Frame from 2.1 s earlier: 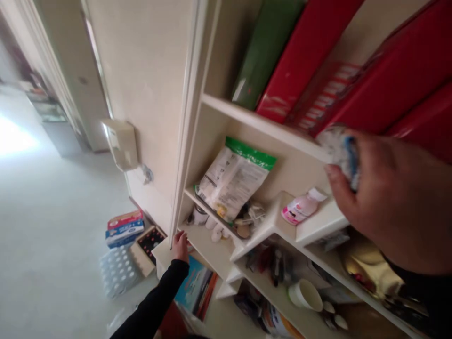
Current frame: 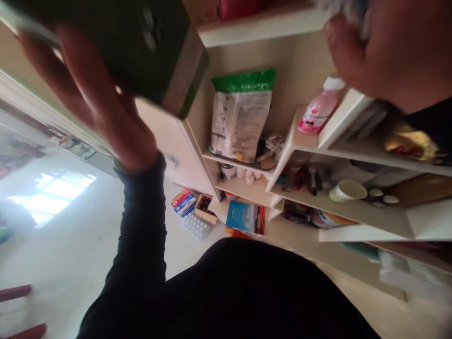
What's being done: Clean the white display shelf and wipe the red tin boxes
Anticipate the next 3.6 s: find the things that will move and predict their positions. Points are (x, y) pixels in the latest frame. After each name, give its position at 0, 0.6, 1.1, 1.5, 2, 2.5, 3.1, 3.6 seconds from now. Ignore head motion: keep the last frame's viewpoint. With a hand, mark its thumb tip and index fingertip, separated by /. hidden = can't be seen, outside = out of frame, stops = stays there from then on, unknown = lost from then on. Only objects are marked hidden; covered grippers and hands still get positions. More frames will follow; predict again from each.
green tin box: hidden (229, 190) (237, 181) stops
small red tin box: (244, 8) (244, 8) (244, 8) (244, 8) (244, 8) outside (210, 116) (245, 188)
grey cleaning cloth: hidden hidden hidden hidden (330, 0) outside outside (272, 184)

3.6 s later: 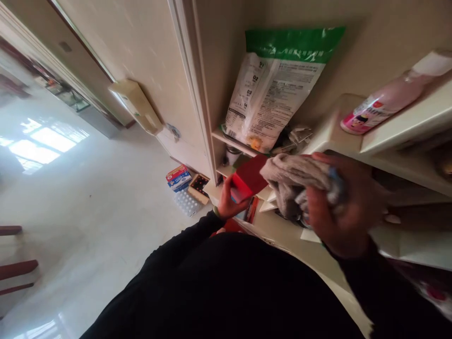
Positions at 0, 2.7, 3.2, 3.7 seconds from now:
grey cleaning cloth: (300, 184) (274, 198) (299, 201) (351, 206)
left hand: (250, 199)/(234, 174) (333, 42)/outside unknown
right hand: (302, 180)/(303, 150) (288, 195)/(283, 184) unknown

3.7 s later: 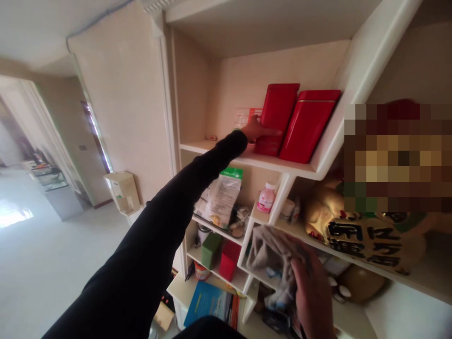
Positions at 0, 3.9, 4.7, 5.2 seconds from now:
tall red tin box: (276, 119) (359, 293) stops
rounded red tin box with gold line: (309, 126) (309, 126) (297, 124) (281, 119)
left hand: (283, 131)/(266, 114) (278, 171)/(270, 141) (295, 131)/(286, 106) unknown

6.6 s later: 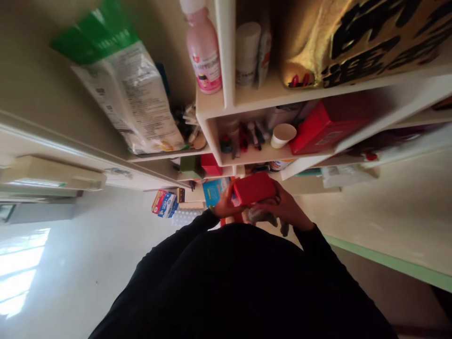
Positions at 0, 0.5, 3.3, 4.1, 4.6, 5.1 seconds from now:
rounded red tin box with gold line: (254, 190) (260, 200) (277, 157) (269, 144) (242, 170) (218, 193)
grey cleaning cloth: (267, 215) (262, 220) hidden (263, 190) (251, 206) (241, 208)
left hand: (249, 207)/(240, 179) (255, 209)/(255, 189) (265, 174)/(258, 147) (262, 165)/(251, 141) (236, 190)/(225, 163) (216, 217)/(207, 184)
right hand: (254, 203)/(260, 178) (262, 208)/(269, 191) unknown

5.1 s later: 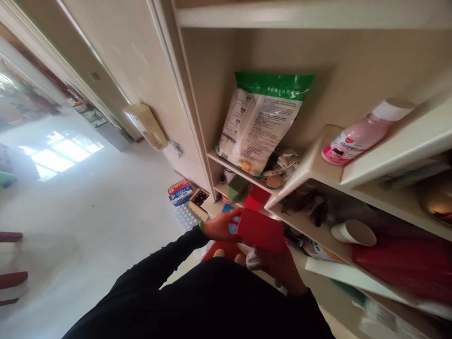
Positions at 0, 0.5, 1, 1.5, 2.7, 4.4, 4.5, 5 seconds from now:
rounded red tin box with gold line: (261, 231) (248, 177) (279, 121) (313, 115) (297, 136) stops
grey cleaning cloth: (267, 260) (257, 253) (260, 257) (268, 261) (272, 241) hidden (284, 247) (289, 220)
flat yellow packet: hidden outside outside outside outside (316, 204) (300, 204) (273, 191)
left hand: (243, 249)/(252, 213) (242, 204)/(235, 167) (281, 153)/(251, 128) (314, 148)/(276, 119) (280, 161)/(272, 134) (312, 197)/(295, 187) (298, 197)/(286, 191) (285, 223)/(275, 198)

